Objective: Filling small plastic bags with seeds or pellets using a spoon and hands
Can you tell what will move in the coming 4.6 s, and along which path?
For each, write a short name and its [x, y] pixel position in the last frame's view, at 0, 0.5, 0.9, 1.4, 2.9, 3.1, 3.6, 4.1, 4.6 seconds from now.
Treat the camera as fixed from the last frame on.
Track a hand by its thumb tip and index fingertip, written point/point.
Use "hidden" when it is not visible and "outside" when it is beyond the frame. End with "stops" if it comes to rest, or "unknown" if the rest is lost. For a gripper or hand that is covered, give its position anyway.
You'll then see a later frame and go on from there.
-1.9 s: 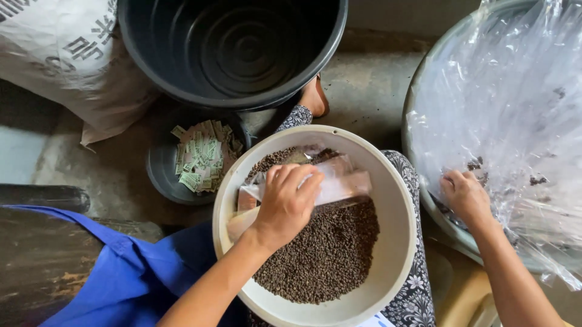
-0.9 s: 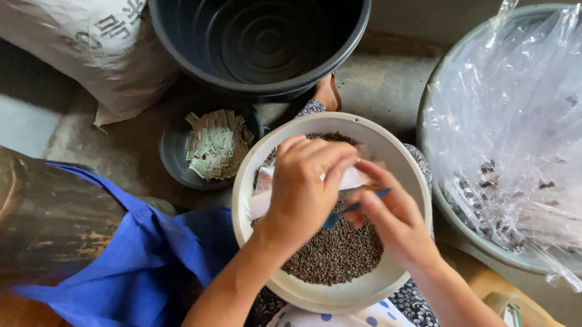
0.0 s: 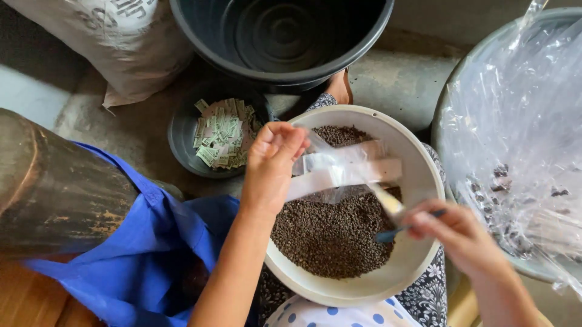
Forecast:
small blue plastic spoon: [409, 225] [396, 195] [420, 190] [462, 182] [423, 204] [415, 208] [440, 211] [457, 212] [362, 199]
narrow clear plastic bag: [350, 168] [375, 197] [370, 234] [389, 208] [394, 203] [382, 209] [397, 162] hidden hidden
narrow clear plastic bag: hidden hidden hidden hidden hidden hidden hidden [333, 178] [344, 221]
left hand: [301, 138]/[297, 136] [390, 200]/[397, 191] [406, 256]/[369, 217] [399, 214]/[392, 190] [391, 216]/[388, 204] [374, 213]/[382, 202] [373, 125]/[367, 110] [398, 182]/[396, 180] [383, 240]/[336, 209]
right hand: [418, 223]/[405, 218] [383, 201]/[375, 174] [371, 201]/[366, 207] [463, 180]/[443, 173] [411, 207]/[398, 202] [394, 207]/[386, 214] [426, 208]/[423, 204] [484, 189]/[460, 196] [354, 207]/[353, 214]

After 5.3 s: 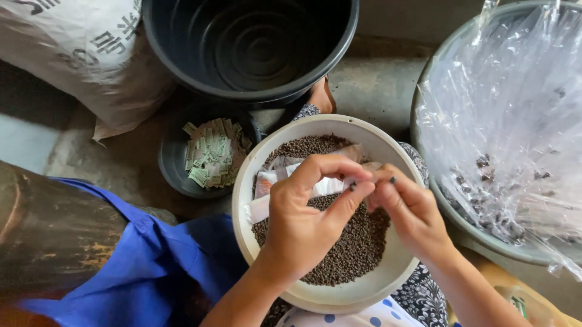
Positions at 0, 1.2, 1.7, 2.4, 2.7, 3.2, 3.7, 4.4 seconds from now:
small blue plastic spoon: [377, 183] [417, 172] [416, 203] [409, 200] [371, 266] [373, 262] [367, 211] [395, 237]
narrow clear plastic bag: [350, 189] [363, 218] [369, 209] [361, 209] [347, 244] [347, 234] [345, 198] [339, 186]
left hand: [369, 193]/[362, 172] [379, 229]/[361, 199] [394, 232]/[384, 211] [351, 202]/[344, 211] [358, 202]/[361, 205] [335, 177]/[344, 167] [354, 187]/[351, 182] [302, 131]/[296, 129]
right hand: [384, 189]/[362, 185] [424, 168]/[405, 177] [386, 206]/[378, 207] [386, 198]/[383, 188] [362, 256]/[341, 241] [368, 257]/[344, 242] [343, 216]/[348, 216] [373, 231]/[370, 227]

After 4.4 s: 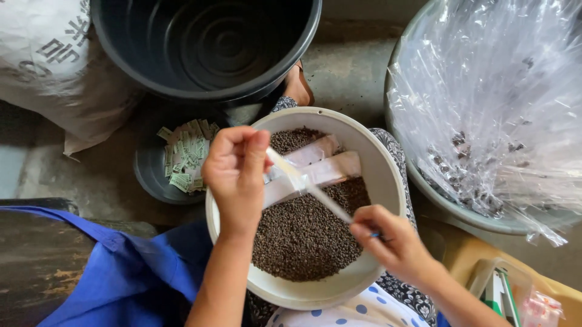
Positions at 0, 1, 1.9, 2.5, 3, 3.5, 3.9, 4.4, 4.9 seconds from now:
small blue plastic spoon: [376, 235] [325, 190] [335, 209] [344, 225] [344, 275] [347, 194] [367, 202] [357, 213] [353, 201]
narrow clear plastic bag: hidden [314, 251] [273, 231] [321, 189] [308, 219] [321, 196] [330, 204] [320, 194] [326, 186]
left hand: [267, 138]/[261, 137] [327, 266]/[295, 257] [288, 211]/[263, 191] [337, 205]/[320, 157] [302, 170]/[314, 161] [319, 188]/[316, 180] [322, 200]/[318, 199] [297, 171]/[300, 177] [320, 177]/[315, 183]
right hand: [354, 230]/[351, 227] [321, 207]/[309, 202] [325, 235]/[321, 230] [329, 221]/[318, 213] [316, 266]/[311, 268] [326, 198]/[331, 195] [349, 196]/[342, 211] [342, 209]/[332, 209] [328, 202]/[329, 214]

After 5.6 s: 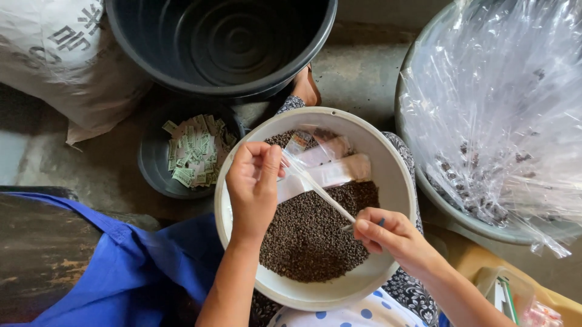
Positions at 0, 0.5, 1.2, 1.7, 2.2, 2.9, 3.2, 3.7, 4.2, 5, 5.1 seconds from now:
small blue plastic spoon: [379, 223] [530, 164] [417, 173] [392, 185] [352, 194] [372, 186] [401, 175] [455, 159] [358, 185] [350, 235] [362, 223]
narrow clear plastic bag: [318, 189] [491, 111] hidden hidden hidden hidden hidden hidden hidden hidden hidden
narrow clear plastic bag: hidden hidden [290, 193] [284, 196] [326, 194] [331, 252] [338, 222] [379, 172] [340, 183] [323, 244] [332, 229]
left hand: [278, 153]/[277, 156] [340, 172]/[348, 169] [349, 167]/[357, 173] [347, 176]/[351, 175] [338, 198]/[343, 190] [344, 253]/[332, 244] [351, 205]/[333, 183] [337, 200]/[339, 211] [336, 205]/[345, 201] [183, 114]/[182, 116] [254, 135]/[247, 127]
right hand: [360, 225]/[359, 241] [513, 154]/[512, 150] [422, 171]/[415, 168] [400, 175]/[385, 175] [335, 208]/[325, 195] [374, 173]/[363, 187] [386, 182]/[371, 175] [434, 156]/[431, 159] [344, 184]/[351, 185] [334, 236]/[327, 232] [343, 221]/[335, 210]

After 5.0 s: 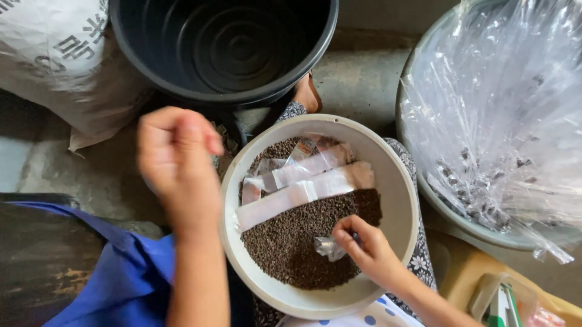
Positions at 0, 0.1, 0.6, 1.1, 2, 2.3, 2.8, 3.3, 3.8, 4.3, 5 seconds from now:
small blue plastic spoon: [356, 238] [368, 225] [418, 221] [448, 180] [393, 185] [447, 165] [458, 165] [382, 254] [389, 190] [384, 220] [490, 181]
narrow clear plastic bag: [329, 247] [338, 232] [349, 163] hidden hidden hidden hidden hidden hidden hidden hidden
narrow clear plastic bag: hidden hidden hidden [303, 190] [356, 236] [353, 205] [385, 184] [346, 227] [362, 180] [353, 227] [478, 164]
left hand: [193, 119]/[192, 122] [262, 140]/[256, 131] [304, 123]/[311, 126] [342, 161]/[342, 158] [359, 249]/[349, 239] [364, 215]/[353, 200] [356, 209]/[363, 217] [343, 188]/[349, 181] [346, 195]/[362, 190] [346, 222]/[351, 216] [365, 189]/[369, 182]
right hand: [339, 239]/[333, 235] [348, 224]/[340, 212] [400, 211]/[396, 209] [469, 162]/[438, 173] [402, 162]/[386, 178] [429, 166]/[413, 168] [435, 161]/[434, 163] [355, 259]/[349, 254] [373, 187]/[382, 186] [371, 229]/[369, 235] [481, 181]/[487, 179]

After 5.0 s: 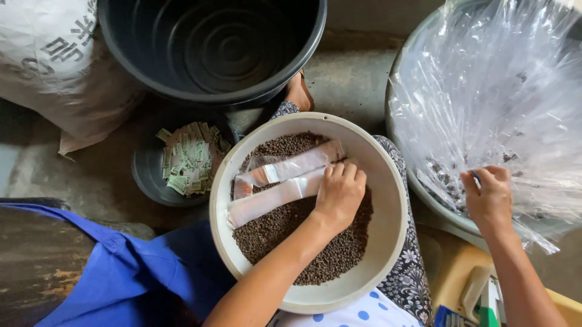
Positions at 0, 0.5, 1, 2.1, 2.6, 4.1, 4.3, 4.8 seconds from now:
small blue plastic spoon: [474, 175] [409, 187] [331, 201] [361, 255] [350, 208] hidden [422, 191] hidden
narrow clear plastic bag: [291, 191] [332, 196] [274, 246] [325, 217] [324, 201] hidden hidden hidden
narrow clear plastic bag: hidden hidden hidden hidden hidden [287, 191] [281, 191] [270, 244]
left hand: [353, 185]/[356, 179] [356, 197]/[353, 192] [323, 245]/[294, 238] [304, 175]/[309, 171] [321, 196]/[321, 187] [355, 184]/[361, 179] [353, 181]/[352, 178] [317, 252]/[266, 231]
right hand: [465, 175]/[471, 174] [338, 207]/[328, 198] [329, 195]/[328, 210] [345, 250]/[331, 242] [332, 216]/[329, 214] [466, 173]/[491, 157] [438, 166]/[420, 174] [327, 232]/[323, 222]

